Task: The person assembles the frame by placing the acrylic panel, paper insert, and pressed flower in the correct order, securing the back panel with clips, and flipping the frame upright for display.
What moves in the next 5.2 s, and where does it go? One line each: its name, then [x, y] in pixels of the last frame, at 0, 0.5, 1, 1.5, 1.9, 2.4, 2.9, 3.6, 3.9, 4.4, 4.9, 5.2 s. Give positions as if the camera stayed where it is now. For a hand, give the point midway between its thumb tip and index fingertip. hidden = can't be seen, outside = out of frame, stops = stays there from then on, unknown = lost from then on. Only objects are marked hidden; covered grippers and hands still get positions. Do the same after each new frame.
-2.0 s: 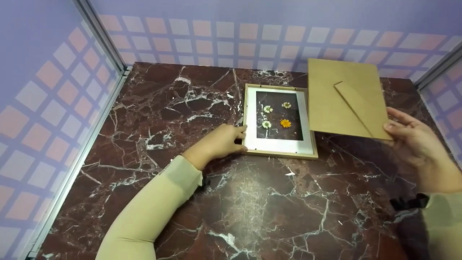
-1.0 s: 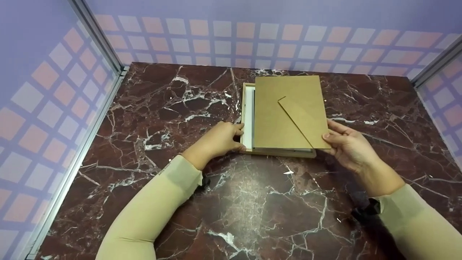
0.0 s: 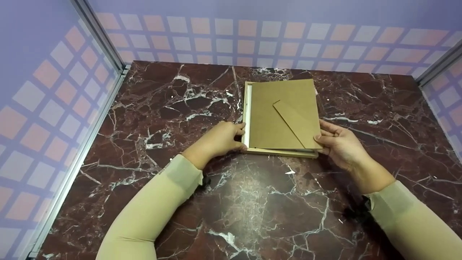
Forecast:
right hand: [313, 126] [313, 126] [309, 127] [306, 129] [302, 127] [301, 129] [298, 133] [297, 133] [298, 136] [299, 137] [302, 135] [298, 134]

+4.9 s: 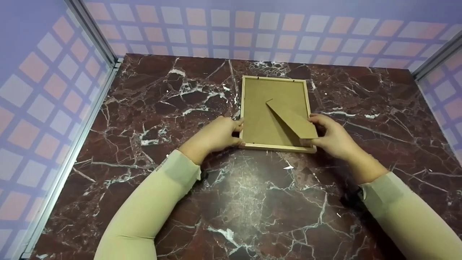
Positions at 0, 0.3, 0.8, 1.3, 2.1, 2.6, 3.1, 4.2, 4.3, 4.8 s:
left hand: [244, 134] [243, 134] [243, 134] [244, 135] [241, 141] [239, 141] [238, 141] [240, 145] stops
right hand: [300, 129] [296, 128] [301, 126] [301, 128] [300, 127] [301, 125] [319, 104] [294, 79] stops

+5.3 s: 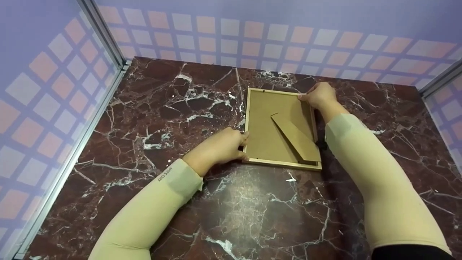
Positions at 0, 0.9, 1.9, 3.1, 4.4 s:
right hand: [300, 95] [300, 96] [281, 84] [265, 89] [265, 91]

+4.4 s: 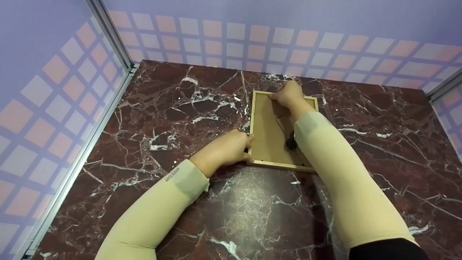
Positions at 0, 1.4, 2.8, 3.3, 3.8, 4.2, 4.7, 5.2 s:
left hand: [249, 155] [250, 155] [247, 157] [250, 154] [249, 156] [249, 156] [252, 148] [252, 144]
right hand: [270, 93] [253, 112] [255, 112] [256, 112] [257, 111] [256, 114] [253, 133] [251, 143]

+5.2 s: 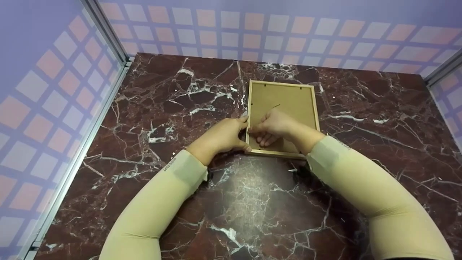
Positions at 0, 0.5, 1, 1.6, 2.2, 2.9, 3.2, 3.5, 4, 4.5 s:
right hand: [248, 132] [250, 134] [249, 134] [250, 134] [253, 134] [262, 132] [263, 138] [259, 145] stops

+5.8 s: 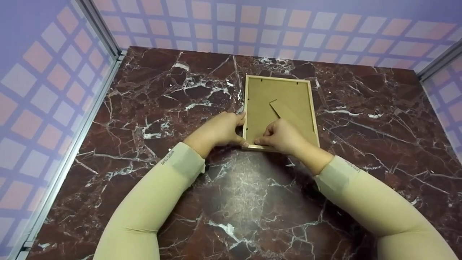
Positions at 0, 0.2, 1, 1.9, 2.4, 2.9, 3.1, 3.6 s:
brown backing board with kickstand: [279, 113] [279, 113] [279, 113] [279, 113] [279, 113] [279, 108] [279, 108] [280, 101]
light wooden picture frame: [279, 113] [279, 113] [279, 113] [279, 114] [279, 114] [279, 109] [279, 108] [280, 101]
left hand: [246, 127] [246, 129] [246, 130] [242, 109] [244, 110] [243, 104] [243, 101] [242, 97]
right hand: [258, 141] [259, 141] [264, 136] [307, 107] [305, 114] [305, 111] [306, 110] [308, 105]

